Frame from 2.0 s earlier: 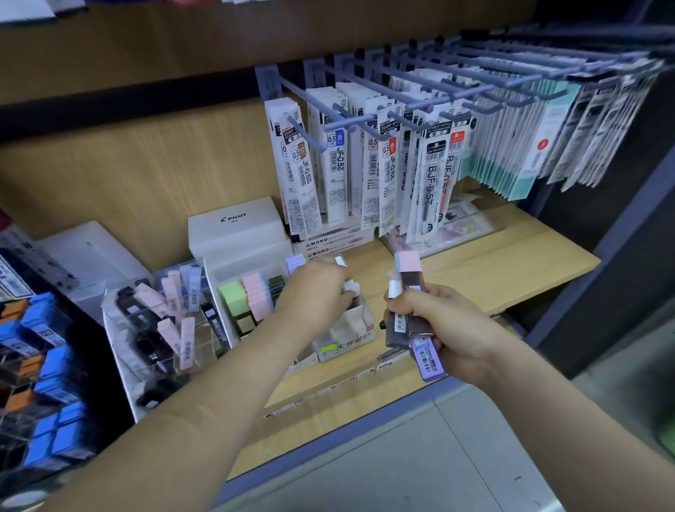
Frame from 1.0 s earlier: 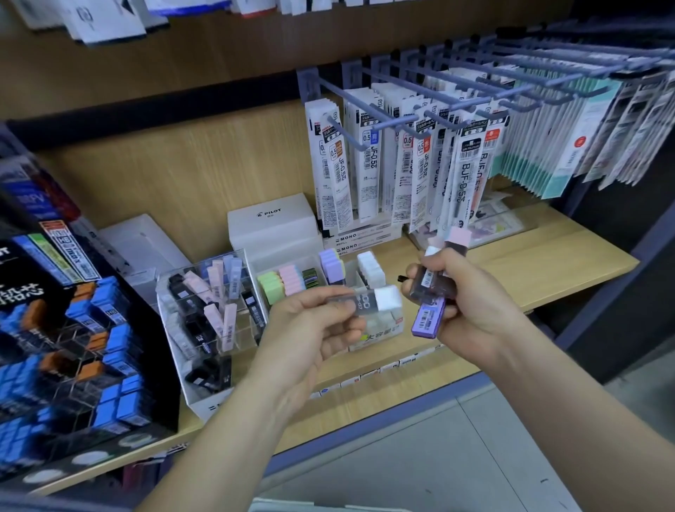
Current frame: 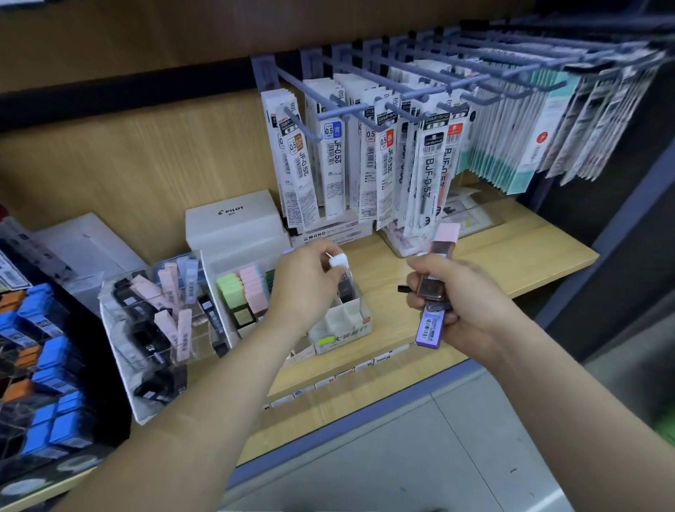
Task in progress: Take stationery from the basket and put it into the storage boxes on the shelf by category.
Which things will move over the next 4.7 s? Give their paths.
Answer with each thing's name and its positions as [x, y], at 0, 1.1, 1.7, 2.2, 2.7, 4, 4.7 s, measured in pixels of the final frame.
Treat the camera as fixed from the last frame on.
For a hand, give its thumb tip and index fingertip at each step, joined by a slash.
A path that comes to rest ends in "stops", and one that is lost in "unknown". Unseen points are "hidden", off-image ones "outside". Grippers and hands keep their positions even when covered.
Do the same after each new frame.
pink-capped dark lead case: [439, 260] [401, 265] [310, 299] [271, 314] [275, 315] [202, 308] [210, 304]
purple lead case with green cap: [431, 322] [393, 332] [318, 400] [303, 415] [297, 413] [237, 390] [242, 388]
slim pale pink lead case: hidden [344, 273] [256, 296] [243, 324] [230, 335] [155, 338] [157, 339]
slim black lead case: [409, 289] hidden hidden hidden [286, 360] hidden hidden
left hand: [342, 264]/[344, 253] [335, 290]/[327, 286] [230, 285]/[253, 285] [242, 312]/[247, 320] [210, 312]/[213, 318] [160, 314]/[166, 315] [152, 332]/[154, 309]
right hand: [405, 268]/[418, 269] [366, 269]/[376, 267] [275, 312]/[274, 316] [235, 345]/[221, 357] [238, 326]/[243, 342] [190, 334]/[172, 326] [184, 332]/[177, 319]

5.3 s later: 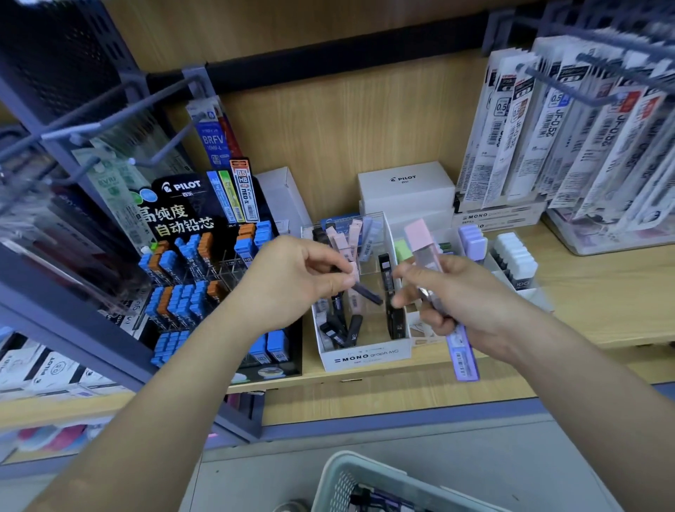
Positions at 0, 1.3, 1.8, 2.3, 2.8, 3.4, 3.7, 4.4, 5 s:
white-capped grey lead case: hidden [448, 272] [445, 286] [440, 292] [444, 267] [538, 265] [531, 273] hidden hidden
pink-capped dark lead case: [427, 262] [468, 259] [462, 276] [455, 274] [488, 274] outside outside [656, 241] [516, 257]
purple lead case with green cap: [460, 348] [478, 343] [486, 358] [484, 366] [512, 363] [661, 328] [657, 332] [553, 287] [485, 321]
slim black lead case: [361, 289] [387, 274] [387, 277] hidden hidden hidden hidden hidden hidden
left hand: [351, 280]/[357, 271] [381, 256]/[387, 252] [387, 256]/[385, 251] [426, 266]/[436, 272] [418, 242]/[427, 241] [542, 240]/[538, 240] [536, 271]/[528, 267] [563, 308]/[574, 304] [488, 305]/[493, 273]
right hand: [395, 265]/[393, 273] [431, 267]/[413, 266] [446, 241]/[412, 268] [428, 252]/[408, 265] [454, 259]/[441, 271] [664, 228]/[631, 227] [659, 225]/[622, 221] [619, 217]/[587, 222] [476, 261]/[485, 263]

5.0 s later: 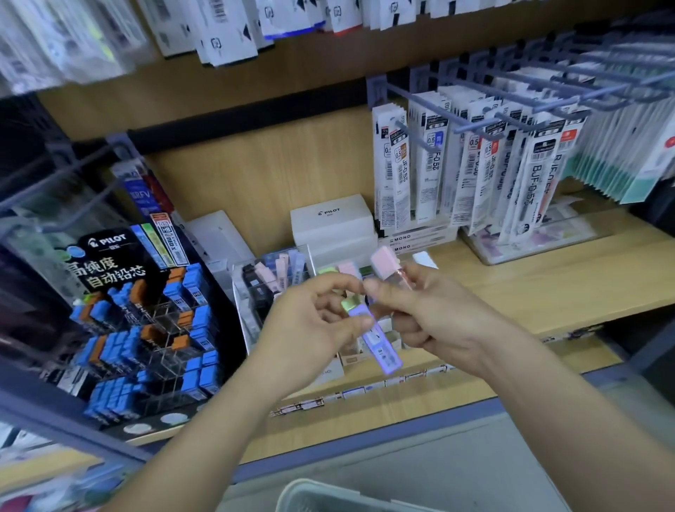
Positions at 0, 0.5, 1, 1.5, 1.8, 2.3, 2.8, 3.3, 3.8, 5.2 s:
pink-capped dark lead case: [394, 277] [357, 323] [352, 319] [335, 275] [357, 302] [359, 305] [353, 299] [358, 303] hidden hidden
purple lead case with green cap: [372, 335] [397, 310] [420, 287] [442, 265] [429, 269] [420, 285] [427, 293] [417, 297] [398, 306] [381, 303]
left hand: [374, 321]/[372, 293] [314, 303]/[326, 294] [317, 300]/[319, 289] [316, 251]/[312, 268] [356, 292]/[341, 304] [363, 301]/[354, 284] [351, 274]/[340, 272] [360, 291]/[352, 285] [363, 266]/[372, 287] [360, 312]/[366, 315]
right hand: [362, 284]/[373, 285] [331, 305]/[311, 322] [325, 309]/[314, 329] [437, 262]/[422, 255] [423, 269]/[416, 257] [412, 287]/[414, 287] [421, 296]/[420, 294] [410, 301]/[411, 297] [392, 307]/[394, 309] [426, 323]/[417, 338]

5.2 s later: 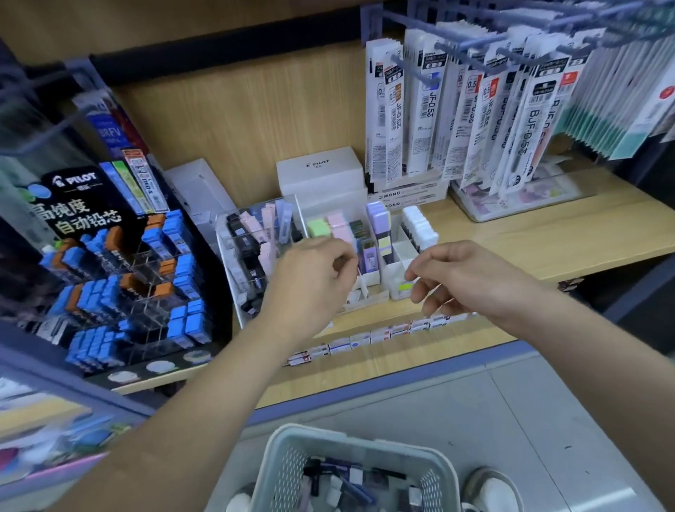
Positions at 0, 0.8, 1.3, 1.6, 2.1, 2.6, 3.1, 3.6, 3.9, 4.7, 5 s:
purple lead case with rainbow stripe: hidden hidden hidden hidden hidden hidden hidden [267, 433] [189, 396] [184, 384] [198, 368]
white-capped grey lead case: hidden hidden hidden hidden hidden hidden [347, 497] [281, 440] [217, 390] [222, 376] [227, 352]
blue lead case with green cap: hidden hidden hidden hidden hidden hidden hidden hidden hidden [251, 409] [289, 422]
bunch of white-capped lead cases: hidden outside outside outside [362, 499] [370, 507] [365, 492] [323, 427] [249, 423] [276, 364] [256, 382]
left hand: [350, 259]/[356, 262] outside outside outside [353, 482]/[365, 475] outside/[344, 484] [333, 508]/[340, 490] [294, 434]/[306, 423] [233, 374]/[250, 382] [220, 371]/[258, 359] [224, 382]/[200, 382]
right hand: [415, 269]/[406, 283] [375, 499]/[378, 482] outside/[372, 496] outside/[354, 503] [360, 473]/[343, 496] [365, 506]/[358, 493] [348, 497]/[347, 488] [318, 419]/[320, 406] [233, 398]/[242, 384] [250, 320]/[258, 325] [231, 324]/[235, 343]

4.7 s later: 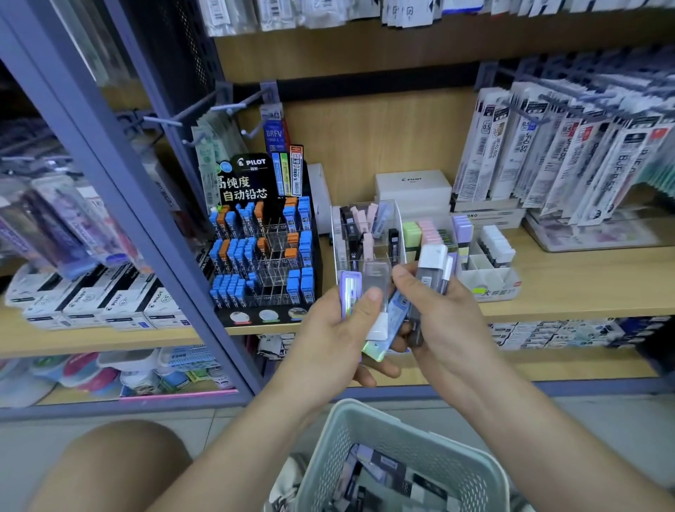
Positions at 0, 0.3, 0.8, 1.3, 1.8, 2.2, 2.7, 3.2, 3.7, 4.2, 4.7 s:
purple lead case with rainbow stripe: [349, 296] [364, 285] [304, 264] [312, 267] [346, 264] [419, 251] [544, 291] [595, 265] [613, 258] [591, 260] [576, 256]
white-capped grey lead case: [376, 296] [382, 280] [374, 297] [360, 257] [409, 262] [431, 227] [543, 249] [498, 240] [505, 255] [509, 265] [512, 269]
blue lead case with green cap: [387, 325] [417, 336] [433, 343] [415, 339] [411, 343] [486, 301] [538, 308] [600, 293] [611, 283] [585, 288] [572, 281]
bunch of white-capped lead cases: [430, 283] [424, 286] [425, 286] [430, 297] [430, 296] [518, 251] [567, 234] [632, 245] [655, 247] [637, 247] [625, 243]
left hand: [382, 287]/[396, 292] [380, 297]/[364, 294] [344, 270]/[333, 273] [338, 243]/[365, 253] [385, 242]/[416, 256] [422, 211]/[433, 214] [536, 240]/[537, 247] [496, 234]/[496, 229] [505, 241]/[513, 240] [510, 262]/[512, 249] [517, 258]/[511, 253]
right hand: [392, 266]/[396, 272] [389, 261]/[380, 279] [381, 304]/[386, 301] [391, 284]/[382, 289] [376, 287]/[378, 279] [453, 258]/[458, 253] [507, 253]/[501, 249] [579, 239]/[570, 245] [605, 233]/[593, 238] [591, 229]/[576, 245] [579, 226]/[568, 236]

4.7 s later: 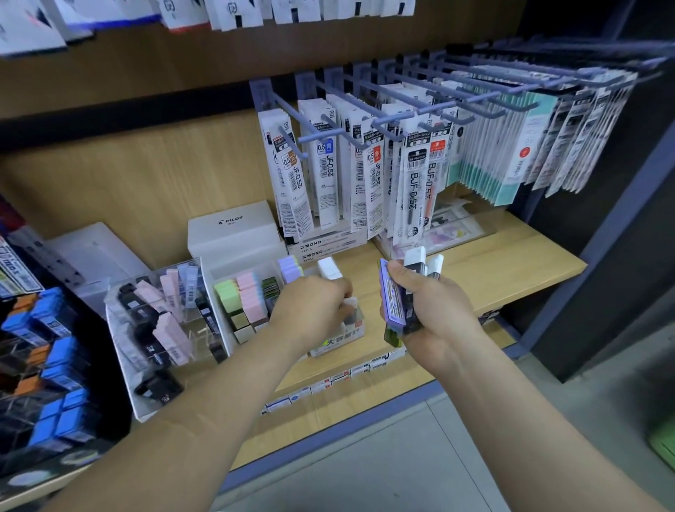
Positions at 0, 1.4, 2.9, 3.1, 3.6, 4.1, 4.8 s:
purple lead case with rainbow stripe: [391, 295] [151, 320] [212, 348] [216, 345] [304, 265] [293, 265] [281, 278]
blue lead case with green cap: [392, 325] [278, 316] [222, 329] [223, 318] [262, 299] [282, 330] [263, 335]
bunch of white-capped lead cases: [419, 285] [304, 294] [281, 338] [278, 342] [363, 270] [355, 271] [340, 293]
left hand: [351, 296]/[346, 290] [130, 306]/[136, 291] [200, 324]/[211, 331] [203, 314]/[217, 319] [254, 287]/[251, 294] [290, 310]/[278, 305] [259, 246]/[271, 249]
right hand: [383, 264]/[382, 271] [277, 271]/[277, 277] [237, 329]/[235, 331] [229, 347]/[227, 340] [321, 278]/[328, 268] [312, 275]/[318, 268] [299, 296]/[305, 288]

